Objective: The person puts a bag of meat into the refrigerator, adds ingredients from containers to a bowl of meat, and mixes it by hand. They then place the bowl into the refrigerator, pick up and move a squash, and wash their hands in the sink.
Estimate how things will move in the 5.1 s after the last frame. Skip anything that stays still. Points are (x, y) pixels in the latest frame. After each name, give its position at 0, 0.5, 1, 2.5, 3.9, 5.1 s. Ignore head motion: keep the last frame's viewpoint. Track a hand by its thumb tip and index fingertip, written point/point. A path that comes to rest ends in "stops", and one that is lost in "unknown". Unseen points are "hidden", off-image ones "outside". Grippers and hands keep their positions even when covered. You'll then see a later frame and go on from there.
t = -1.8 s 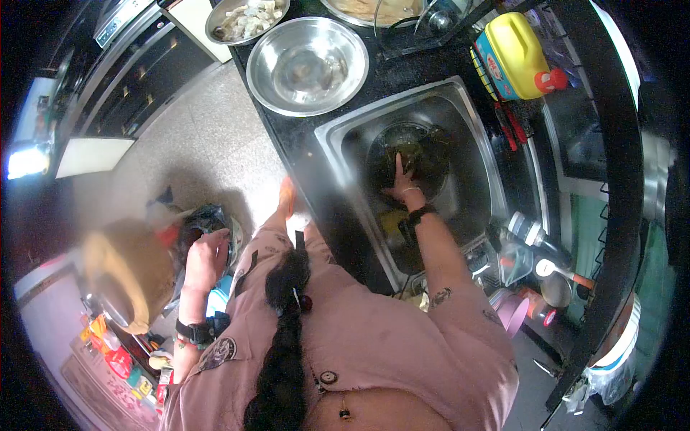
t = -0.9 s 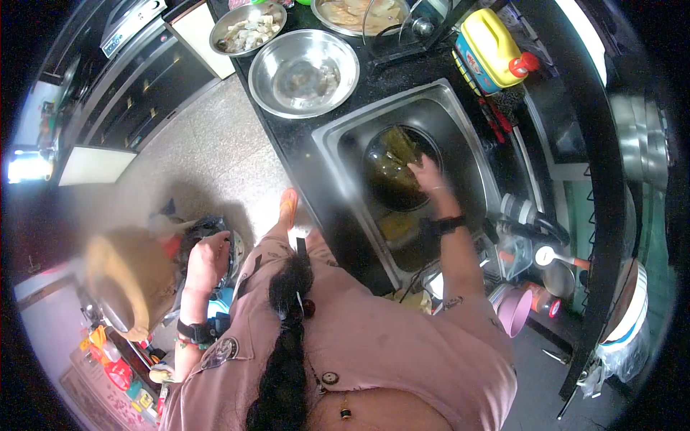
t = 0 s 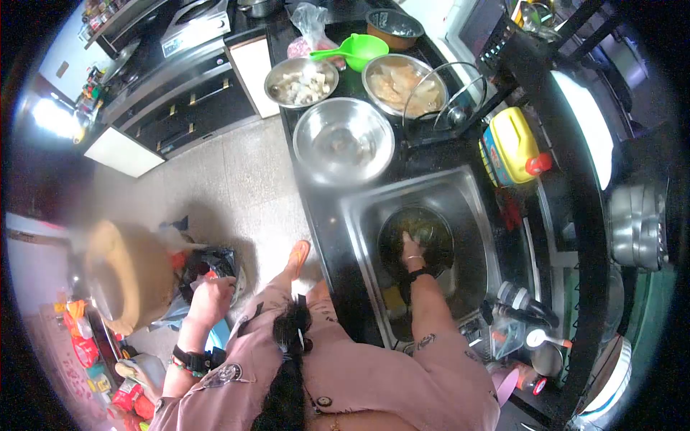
clear plastic bag of red meat: (306, 39) (306, 39) (306, 39) (306, 39) (214, 5) outside
left hand: (228, 287)/(233, 280) (231, 280)/(233, 274) (216, 270)/(219, 262) (175, 141)/(179, 135) (199, 35)/(198, 4) outside
right hand: (406, 242)/(415, 227) (412, 242)/(421, 229) (421, 228)/(423, 236) (297, 50)/(320, 32) outside outside

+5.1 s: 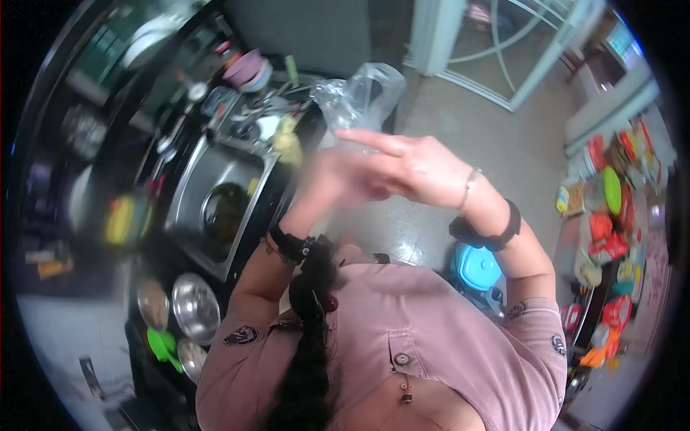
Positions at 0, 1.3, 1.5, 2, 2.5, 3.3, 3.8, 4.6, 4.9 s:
clear plastic bag of red meat: (356, 113) (518, 64) (507, 47) (501, 16) outside outside outside outside outside
dark left refrigerator door: (313, 32) (313, 32) (313, 32) (313, 32) outside (334, 6) (317, 108) (352, 130) (364, 103)
left hand: (376, 166)/(362, 159) (524, 39)/(522, 23) (490, 6)/outside outside outside (500, 9)/(498, 6) (536, 72)/(531, 61) (535, 84)/(532, 83) (535, 81)/(532, 79)
right hand: (386, 184)/(354, 158) (525, 49)/(527, 49) (526, 34)/(526, 33) (519, 7)/(518, 4) outside outside outside outside outside

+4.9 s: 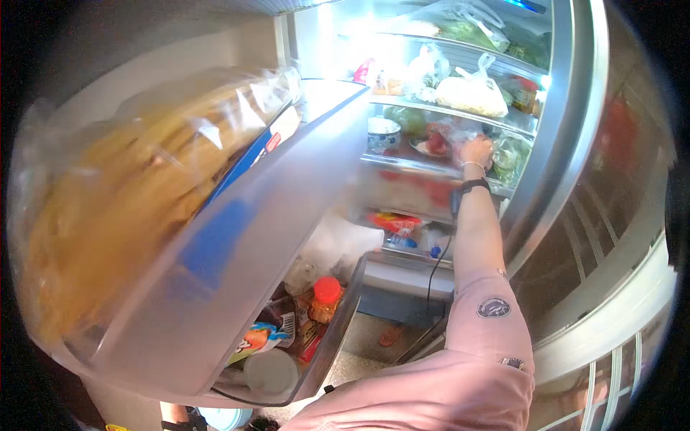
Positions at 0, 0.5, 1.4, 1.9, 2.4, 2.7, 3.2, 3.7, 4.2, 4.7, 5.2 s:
clear plastic bag of red meat: (457, 140) (474, 145) hidden hidden hidden hidden hidden hidden hidden hidden hidden
dark left refrigerator door: (172, 215) (182, 207) (340, 250) (400, 216) (385, 187) (378, 198) (366, 215) (366, 215) hidden hidden hidden
left hand: (199, 372)/(193, 359) (205, 378)/(201, 364) (300, 422)/(302, 418) (412, 384)/(420, 372) (457, 313)/(455, 307) (455, 313)/(455, 309) (216, 302)/(219, 289) unknown
right hand: (470, 139)/(477, 135) (459, 154)/(479, 143) (552, 290)/(548, 278) (536, 300)/(549, 272) (518, 293)/(529, 259) (523, 291)/(535, 263) (366, 320)/(355, 304) (190, 286)/(182, 284) (177, 227)/(172, 227) (168, 211)/(164, 210) (156, 194)/(154, 194)

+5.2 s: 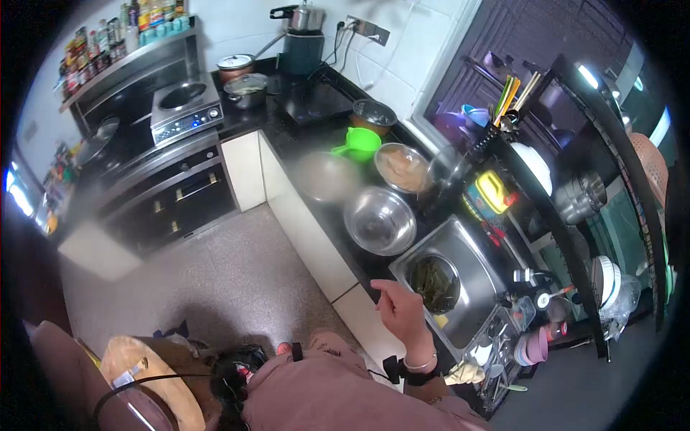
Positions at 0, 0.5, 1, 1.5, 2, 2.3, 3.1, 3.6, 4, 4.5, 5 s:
teal lidded seasoning jar: (180, 24) (180, 24) (180, 24) (180, 24) (180, 24) (180, 24) (187, 23) (197, 14) (245, 50) (292, 128) (306, 151)
left hand: (247, 347)/(240, 332) (221, 180)/(217, 151) unknown
right hand: (386, 290)/(378, 281) (338, 194)/(332, 186) (280, 155)/(277, 152) (262, 112)/(264, 117) (260, 102)/(264, 104) (262, 101)/(265, 100) (236, 110)/(237, 109) (235, 124)/(237, 124) (252, 123)/(258, 120) (284, 130)/(314, 120) (307, 140)/(307, 145)

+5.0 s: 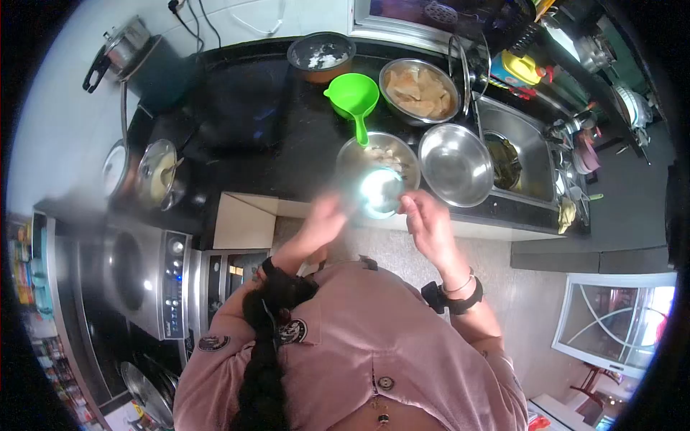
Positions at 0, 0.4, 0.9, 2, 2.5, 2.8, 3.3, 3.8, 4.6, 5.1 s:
teal lidded seasoning jar: (378, 192) (371, 188) (348, 180) (335, 179) (308, 170) (323, 173) (346, 186) (348, 186) stops
small seasoning spoon: (396, 196) (384, 192) (361, 184) (376, 168) (413, 135) (387, 167) (357, 187) (362, 187) stops
left hand: (355, 198)/(357, 203) (349, 192)/(348, 198) (325, 185)/(325, 191) (312, 185)/(315, 190) (286, 178)/(290, 187) (297, 181)/(302, 187) (326, 193)/(327, 197) stops
right hand: (407, 197)/(403, 198) (401, 183)/(390, 190) (373, 181)/(364, 185) (408, 164)/(394, 165) (436, 148)/(427, 141) (401, 172)/(401, 169) (363, 191)/(364, 191) (378, 183)/(372, 189) (389, 178)/(377, 185) (384, 181)/(374, 188)

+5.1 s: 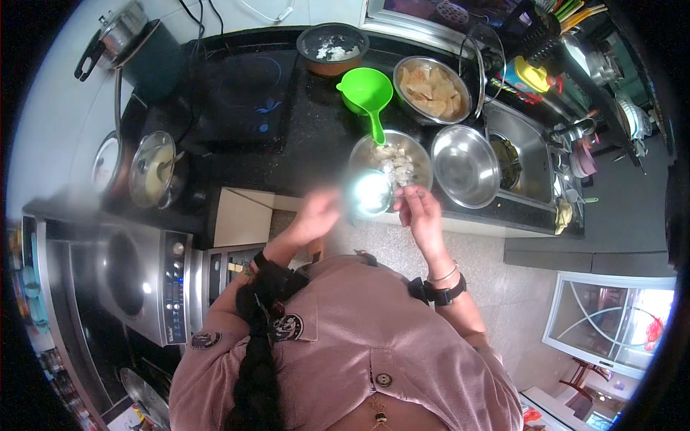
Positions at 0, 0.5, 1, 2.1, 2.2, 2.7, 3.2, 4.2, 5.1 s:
teal lidded seasoning jar: (370, 194) (370, 194) (370, 195) (360, 208) (361, 212) (294, 233) (39, 270) (24, 254) (25, 259)
small seasoning spoon: (388, 195) (389, 194) (387, 195) (391, 223) (383, 227) (325, 237) (27, 249) hidden hidden
left hand: (350, 199)/(350, 200) (352, 201)/(351, 203) (351, 201)/(350, 204) (337, 218)/(342, 220) (338, 223)/(343, 224) (271, 249)/(280, 255) (41, 284)/(51, 291) unknown
right hand: (410, 186)/(398, 191) (407, 189)/(397, 194) (407, 188)/(395, 194) (411, 216)/(399, 215) (394, 224)/(387, 218) (363, 241)/(359, 215) (280, 252)/(277, 247) (235, 265)/(235, 263) (231, 276)/(232, 273)

